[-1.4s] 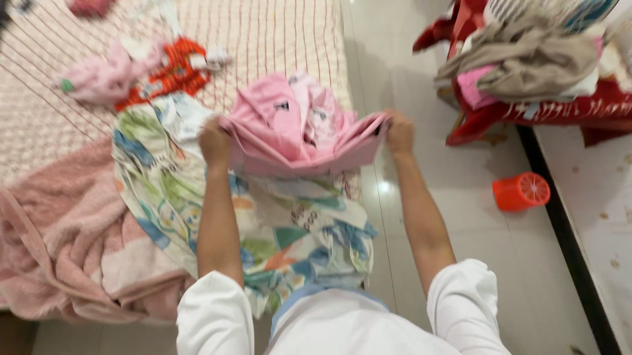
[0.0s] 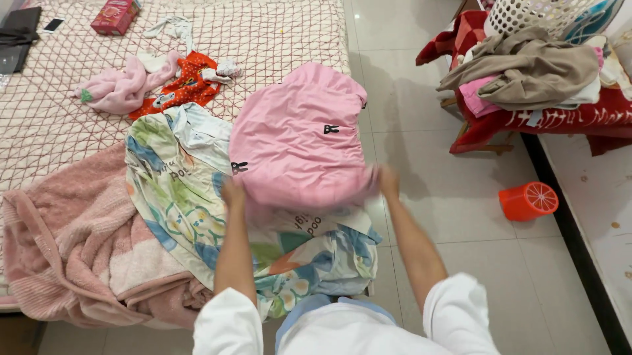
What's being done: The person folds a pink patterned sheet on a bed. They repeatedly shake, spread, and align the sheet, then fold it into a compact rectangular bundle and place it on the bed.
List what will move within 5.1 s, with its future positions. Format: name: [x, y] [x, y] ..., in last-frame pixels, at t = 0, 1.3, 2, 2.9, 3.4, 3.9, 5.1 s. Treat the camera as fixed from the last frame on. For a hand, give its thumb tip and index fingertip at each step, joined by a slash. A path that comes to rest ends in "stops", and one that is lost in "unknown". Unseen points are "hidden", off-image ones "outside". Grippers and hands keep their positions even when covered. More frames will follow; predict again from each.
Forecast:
pink sheet with black rabbit print: [299, 141] [311, 148] [298, 185] [299, 202] [281, 279] [279, 218] [285, 183]
left hand: [229, 199]/[231, 193] [235, 171]/[237, 170] [203, 289]/[206, 278] [204, 324]/[207, 313] outside [173, 309]/[178, 303] [241, 154]/[237, 154]
right hand: [377, 173]/[378, 172] [382, 176]/[384, 174] [402, 263]/[394, 256] [425, 273]/[416, 266] outside [377, 272]/[374, 266] [332, 154]/[334, 153]

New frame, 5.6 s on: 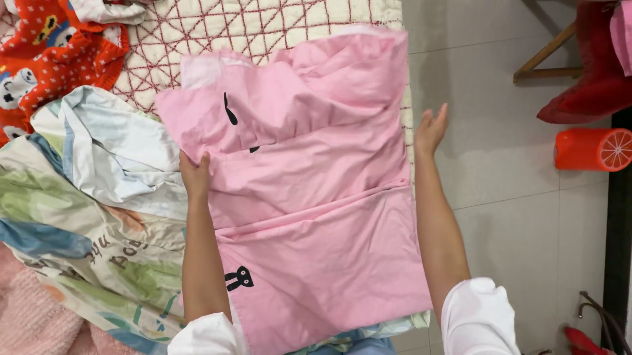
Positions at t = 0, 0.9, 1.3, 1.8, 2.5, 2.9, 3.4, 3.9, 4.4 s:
pink sheet with black rabbit print: [308, 187] [306, 199] [303, 194] [294, 179] [311, 201] [303, 207] [302, 199] [307, 227] [310, 274]
left hand: [204, 151]/[186, 147] [230, 247]/[231, 238] [167, 178]/[166, 168] [244, 294]/[213, 287] [229, 326]/[221, 320] [259, 340]/[233, 333] [259, 315]/[259, 297] [249, 347]/[252, 334] [219, 330]/[207, 323]
right hand: [421, 109]/[435, 100] [384, 205]/[382, 197] [404, 141]/[408, 119] [401, 237]/[419, 221] [437, 285]/[437, 271] [420, 285]/[421, 278] [409, 291]/[399, 272] [432, 316]/[420, 303] [469, 279]/[471, 271]

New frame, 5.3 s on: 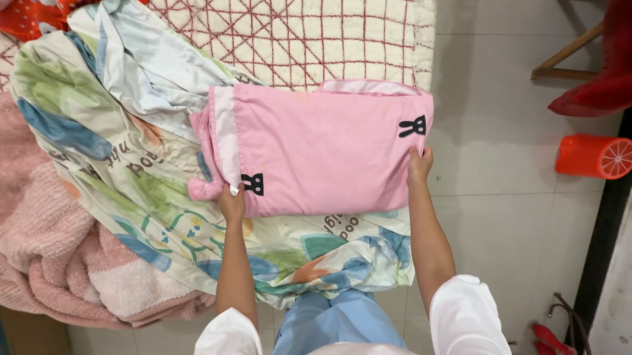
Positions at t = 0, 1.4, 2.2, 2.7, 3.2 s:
pink sheet with black rabbit print: [318, 150] [313, 147] [276, 299] outside outside
left hand: [243, 183]/[234, 184] [248, 173]/[237, 166] [189, 348]/[189, 320] outside outside
right hand: [412, 144]/[417, 145] [400, 151]/[399, 156] [368, 254]/[370, 240] outside outside

